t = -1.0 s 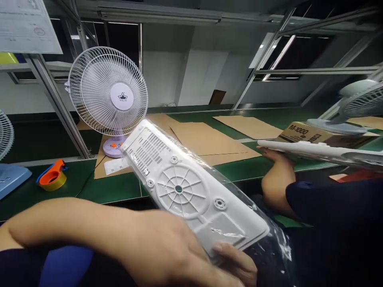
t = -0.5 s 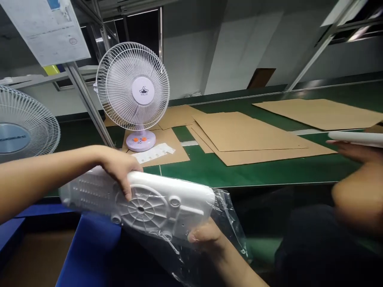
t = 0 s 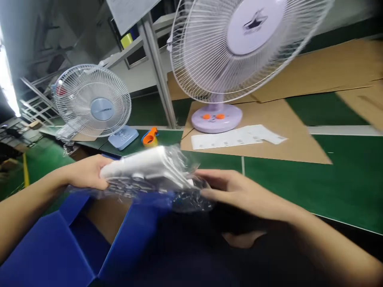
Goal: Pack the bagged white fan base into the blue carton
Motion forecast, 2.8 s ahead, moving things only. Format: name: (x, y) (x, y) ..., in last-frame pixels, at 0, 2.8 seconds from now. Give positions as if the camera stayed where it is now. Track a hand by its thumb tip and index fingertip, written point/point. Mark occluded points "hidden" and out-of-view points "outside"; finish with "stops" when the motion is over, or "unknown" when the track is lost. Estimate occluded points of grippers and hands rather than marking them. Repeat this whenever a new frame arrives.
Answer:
white fan base in clear plastic bag: (147, 174) (126, 197)
left hand: (105, 185)/(111, 181) (116, 203)/(123, 201)
right hand: (200, 189)/(189, 175) (123, 199)/(127, 191)

